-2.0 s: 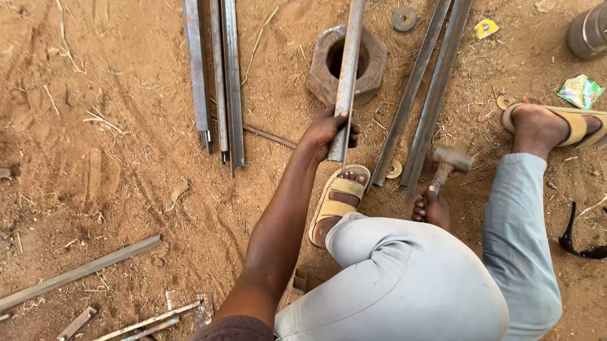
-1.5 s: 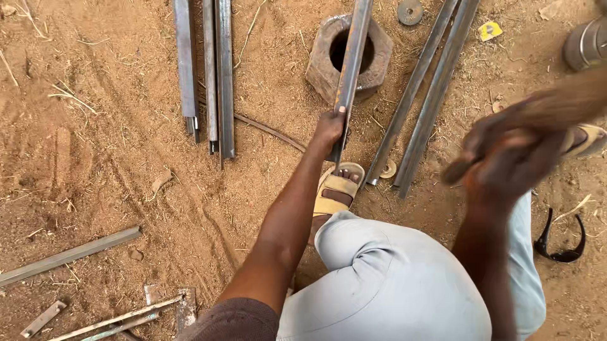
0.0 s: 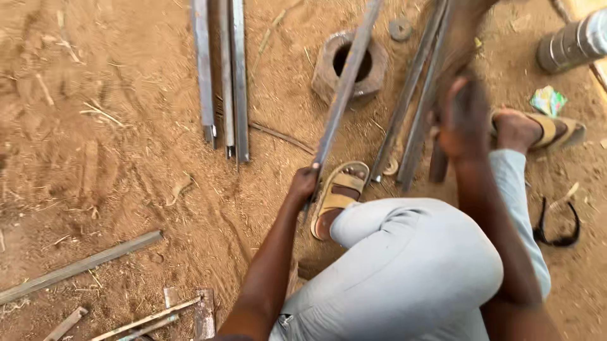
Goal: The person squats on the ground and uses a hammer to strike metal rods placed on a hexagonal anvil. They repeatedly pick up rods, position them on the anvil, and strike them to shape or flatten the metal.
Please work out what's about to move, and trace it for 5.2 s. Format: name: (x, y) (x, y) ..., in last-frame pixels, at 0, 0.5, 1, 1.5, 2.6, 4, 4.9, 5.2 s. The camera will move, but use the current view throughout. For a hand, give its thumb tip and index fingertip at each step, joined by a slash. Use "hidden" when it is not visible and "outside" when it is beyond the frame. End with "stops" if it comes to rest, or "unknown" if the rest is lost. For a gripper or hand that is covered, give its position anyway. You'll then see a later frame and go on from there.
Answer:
short-handled sledge hammer: (457, 57) (378, 93) (450, 53) (401, 104) (366, 144) (366, 59) outside (373, 54)
steel angle iron bar: (341, 95) (330, 116) (324, 131) (328, 105) (374, 37) (360, 54) (333, 109) (327, 116)
left hand: (319, 163)/(322, 180) (308, 183)/(309, 202) (294, 204)/(295, 223) (306, 170)/(309, 182) (372, 36)/(377, 42) (337, 116)/(334, 127) (295, 186)/(288, 198) (296, 187)/(291, 200)
right hand: (466, 81)/(449, 94) (370, 114)/(367, 123) (481, 49)/(453, 39) (400, 126)/(396, 126) (360, 159)/(361, 167) (372, 82)/(379, 79) (415, 18)/(410, 15) (369, 80)/(374, 87)

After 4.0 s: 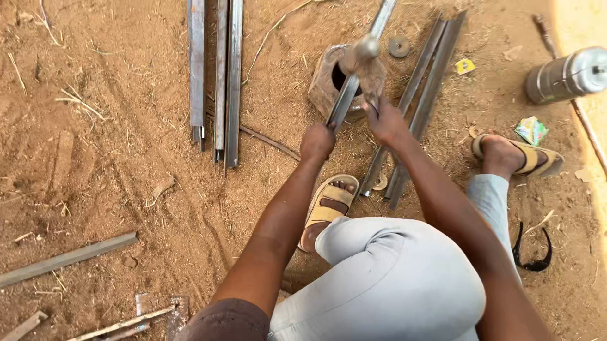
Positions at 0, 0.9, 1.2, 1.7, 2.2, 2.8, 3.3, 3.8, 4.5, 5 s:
short-handled sledge hammer: (366, 74) (429, 13) (373, 69) (403, 37) (417, 29) (402, 28) (387, 28) (391, 37) (408, 171) (396, 175)
steel angle iron bar: (358, 66) (328, 120) (322, 126) (319, 135) (313, 141) (312, 139) (312, 138) (312, 137) (321, 133) (377, 70)
left hand: (331, 127)/(327, 137) (284, 195)/(275, 208) (285, 197)/(278, 209) (275, 220)/(268, 233) (265, 228)/(259, 239) (265, 228)/(260, 238) (264, 228)/(261, 238) (264, 228)/(259, 240) (292, 204)/(291, 219) (376, 75)/(386, 83)
right hand: (370, 97)/(377, 95) (422, 39)/(416, 35) (367, 94)/(371, 101) (394, 58)/(408, 39) (408, 63)/(405, 69) (391, 59)/(396, 64) (383, 48)/(389, 55) (383, 61)/(382, 70) (406, 191)/(397, 194) (389, 192)/(384, 199)

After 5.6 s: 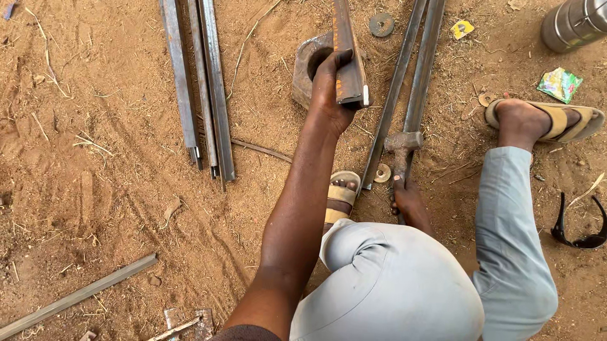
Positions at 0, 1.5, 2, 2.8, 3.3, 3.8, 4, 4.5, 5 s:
short-handled sledge hammer: (402, 158) (460, 174) (458, 169) (455, 161) (452, 161) stops
steel angle iron bar: (348, 55) (338, 91) (290, 100) (356, 74) (345, 64) (328, 90) (333, 90) (371, 53) (345, 59)
left hand: (345, 51)/(357, 58) (291, 63)/(286, 40) (282, 109)/(281, 109) (354, 79)/(362, 84) (346, 55)/(356, 60) (326, 122)/(336, 131) (324, 129)/(342, 133) (355, 53)/(385, 58) (355, 75)/(362, 82)
right hand: (397, 178)/(393, 186) (451, 191)/(451, 195) unknown

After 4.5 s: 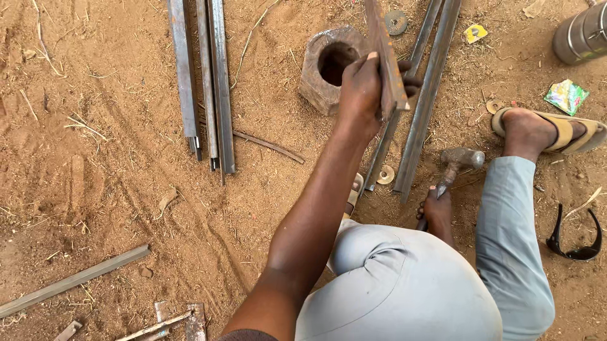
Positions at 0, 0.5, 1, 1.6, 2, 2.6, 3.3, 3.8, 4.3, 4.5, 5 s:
short-handled sledge hammer: (453, 170) (452, 170) (444, 164) (369, 61) (411, 33) (377, 64) (411, 24) (583, 5) (395, 38) outside (374, 44)
steel angle iron bar: (387, 57) (358, 61) (338, 92) (326, 136) (329, 128) (331, 123) (330, 120) (330, 136) (325, 137) (322, 141) (320, 156)
left hand: (370, 56)/(400, 64) (367, 79)/(373, 86) (320, 173)/(304, 158) (300, 197)/(297, 212) (304, 192)/(298, 208) (310, 180)/(309, 198) (306, 180)/(306, 200) (301, 192)/(301, 210) (291, 191)/(292, 212) (288, 198)/(291, 222) (297, 198)/(297, 217)
right hand: (515, 101)/(527, 103) (442, 171)/(432, 176) (428, 182)/(428, 194) (368, 100)/(372, 110) (405, 82)/(399, 82) (370, 89)/(370, 103) (380, 67)/(385, 78) outside (388, 74)/(382, 92) (514, 10)/(489, 22) (374, 72)/(373, 79)

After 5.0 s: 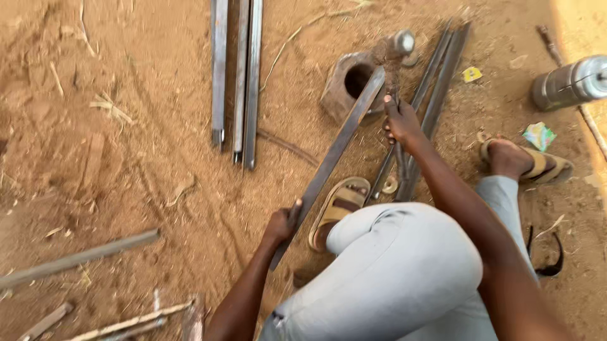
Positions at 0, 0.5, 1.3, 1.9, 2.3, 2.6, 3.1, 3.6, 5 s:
short-handled sledge hammer: (393, 71) (413, 137) (372, 160) (376, 162) (456, 109) (561, 68) (448, 59) (379, 92) (366, 169)
steel angle iron bar: (329, 163) (366, 99) (378, 66) (354, 72) (318, 148) (332, 144) (329, 139) (325, 138) (386, 62)
left hand: (305, 199)/(301, 218) (351, 125)/(369, 140) (373, 66)/(396, 88) (334, 133)/(327, 141) (295, 206)/(298, 225) (309, 203)/(305, 228) (309, 195)/(306, 222) (305, 194)/(302, 219) (382, 48)/(399, 57)
right hand: (391, 94)/(387, 100) (409, 159)/(400, 171) (363, 177)/(370, 178) (370, 186)/(361, 194) (437, 156)/(422, 155) (570, 83)/(540, 72) (449, 104)/(435, 110) (374, 117)/(373, 122) (363, 188)/(355, 196)

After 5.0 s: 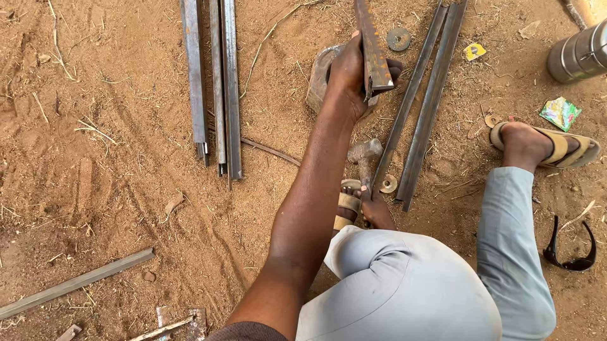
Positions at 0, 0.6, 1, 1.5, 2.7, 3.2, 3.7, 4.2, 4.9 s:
short-handled sledge hammer: (365, 166) (365, 167) (400, 115) (404, 52) (446, 187) stops
steel angle iron bar: (373, 49) (342, 84) (334, 100) (339, 112) (416, 106) (410, 115) stops
left hand: (359, 37)/(381, 44) (336, 139)/(339, 141) (301, 200)/(293, 190) (314, 199)/(308, 191) (399, 150)/(392, 146) (236, 148)/(225, 135) (226, 131)/(215, 132) (237, 146)/(220, 118) (241, 141)/(225, 133)
right hand: (363, 187)/(356, 196) (363, 187)/(358, 193) (398, 164)/(389, 169) (388, 83)/(387, 83) (436, 210)/(432, 217) stops

